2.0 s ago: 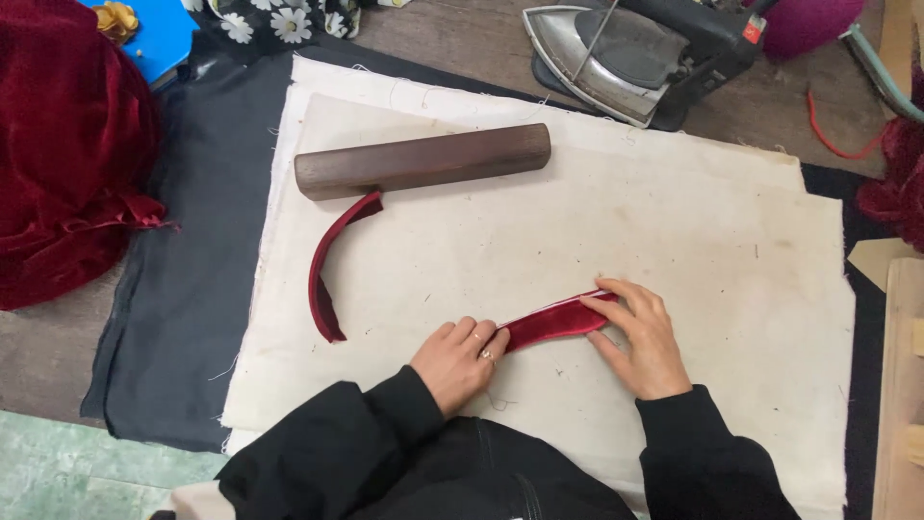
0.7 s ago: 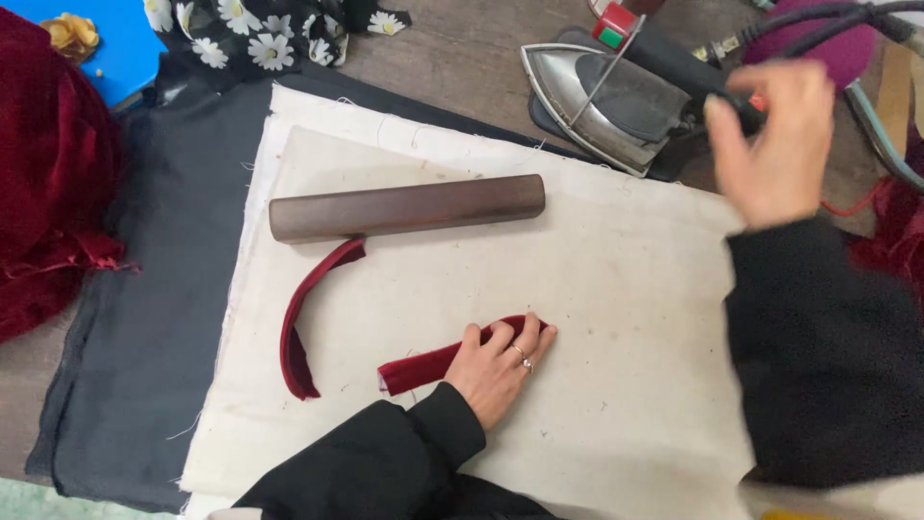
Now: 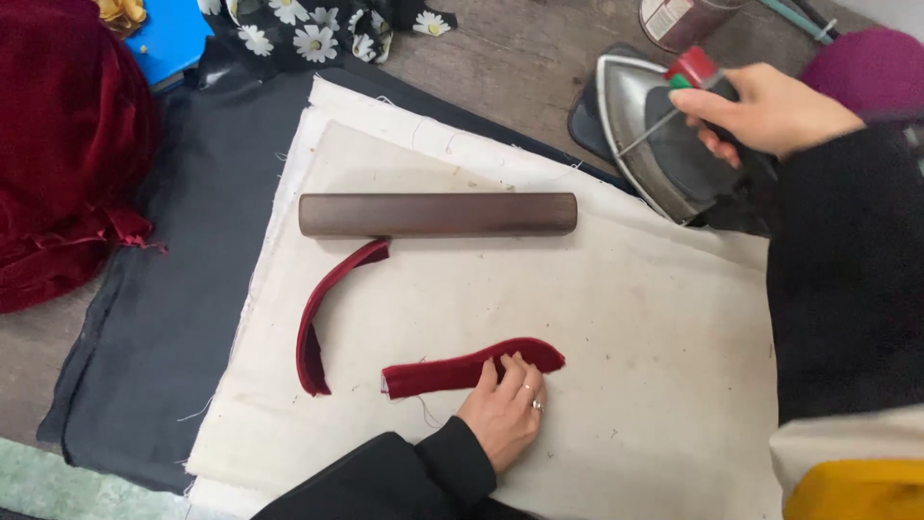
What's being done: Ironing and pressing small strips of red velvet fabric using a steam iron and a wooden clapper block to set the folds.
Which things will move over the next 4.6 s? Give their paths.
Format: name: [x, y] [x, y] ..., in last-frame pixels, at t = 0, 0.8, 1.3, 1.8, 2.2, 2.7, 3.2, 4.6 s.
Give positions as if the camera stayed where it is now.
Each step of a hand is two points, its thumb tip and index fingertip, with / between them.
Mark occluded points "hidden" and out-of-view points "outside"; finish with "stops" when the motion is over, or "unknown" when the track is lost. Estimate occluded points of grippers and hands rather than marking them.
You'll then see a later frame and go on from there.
red velvet strip: [469, 370] [470, 370] [458, 375] [435, 402] [469, 427] stops
steam iron: [690, 142] [653, 425] [595, 434] [541, 436] [493, 453] [509, 501] outside [692, 149]
wooden clapper block: [437, 214] [437, 214] [437, 214] [437, 214] [437, 214] [465, 254] [485, 350] [477, 228]
left hand: [535, 397]/[529, 363] [529, 398]/[530, 366] [515, 399]/[511, 372] [387, 387]/[397, 360] [354, 323]/[367, 294] [438, 277]/[469, 226] [452, 356]/[496, 327] [350, 404]/[347, 422]
right hand: [674, 96]/[704, 133] [665, 396]/[682, 445] [588, 403]/[624, 461] [523, 433]/[541, 458] [458, 469]/[482, 472] outside outside [588, 362]/[583, 361]

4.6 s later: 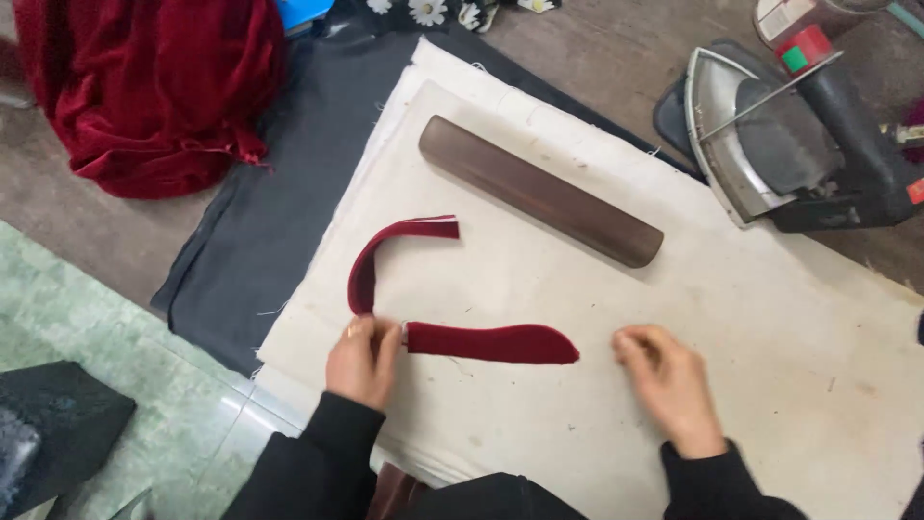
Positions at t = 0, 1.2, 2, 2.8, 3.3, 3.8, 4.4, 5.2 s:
red velvet strip: [491, 344] [448, 386] [462, 409] [464, 446] [464, 449] [486, 470] [532, 387] [535, 390]
left hand: [394, 330]/[388, 345] [400, 353]/[390, 340] [465, 369]/[465, 362] [463, 352]/[471, 346] [475, 354]/[484, 356] [488, 362]/[488, 360] [455, 343]/[450, 339] [451, 356]/[448, 355]
right hand: [622, 342]/[618, 341] [538, 368]/[543, 361] [469, 368]/[460, 348] [487, 374]/[477, 357] [495, 361]/[486, 364] [499, 355]/[493, 377] [581, 380]/[587, 390] [448, 438]/[448, 380]

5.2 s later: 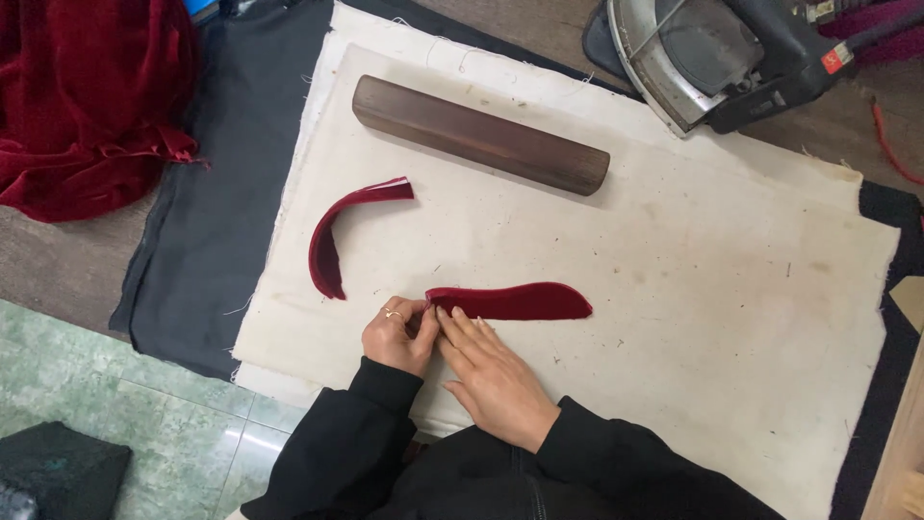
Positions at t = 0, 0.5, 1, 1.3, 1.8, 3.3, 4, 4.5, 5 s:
red velvet strip: [508, 302] [498, 296] [509, 285] [503, 279] [522, 296] [537, 273] [536, 273] [528, 279] [520, 287]
steam iron: [707, 55] [707, 55] [707, 55] [707, 55] [707, 55] [719, 298] [650, 312] [645, 304] [604, 322]
left hand: [431, 310]/[429, 310] [427, 305]/[431, 316] [449, 321]/[451, 322] [444, 320]/[450, 324] [471, 329]/[458, 331] [537, 289]/[529, 307] [535, 297]/[521, 315] [525, 305]/[512, 320] [514, 318]/[515, 314]
right hand: [441, 384]/[431, 328] [492, 311]/[472, 324] [497, 302]/[493, 297] [493, 320]/[485, 295] [567, 294]/[552, 266] [750, 265]/[770, 321] [644, 275]/[680, 328] [641, 253]/[681, 324] [596, 284]/[627, 332]

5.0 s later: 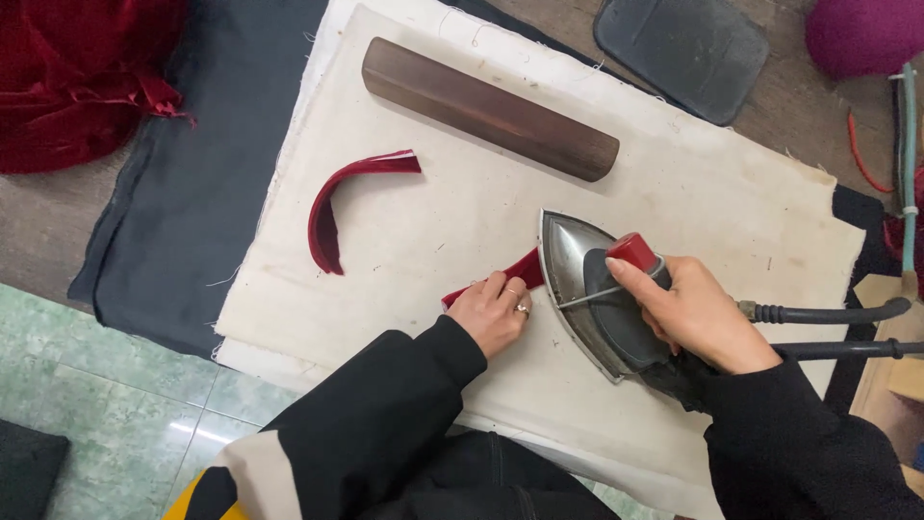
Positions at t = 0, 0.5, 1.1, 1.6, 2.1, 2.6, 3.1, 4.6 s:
red velvet strip: [524, 270] [518, 278] [504, 287] [512, 283] [475, 302] [467, 301] [467, 307] [540, 273]
steam iron: [618, 303] [622, 296] [591, 320] [612, 305] [548, 328] [535, 332] [540, 320] [497, 352]
left hand: [518, 300]/[519, 296] [485, 307]/[485, 309] [481, 311]/[477, 318] [482, 311]/[469, 327] [433, 316]/[436, 303] [460, 312]/[453, 316] [444, 323]/[438, 327] [487, 152]/[517, 105]
right hand: [615, 264]/[642, 313] [628, 249]/[650, 299] [587, 293]/[619, 328] [601, 256]/[642, 318] [537, 302]/[572, 335] [524, 302]/[561, 338] [541, 290]/[571, 333] [441, 375]/[506, 386]

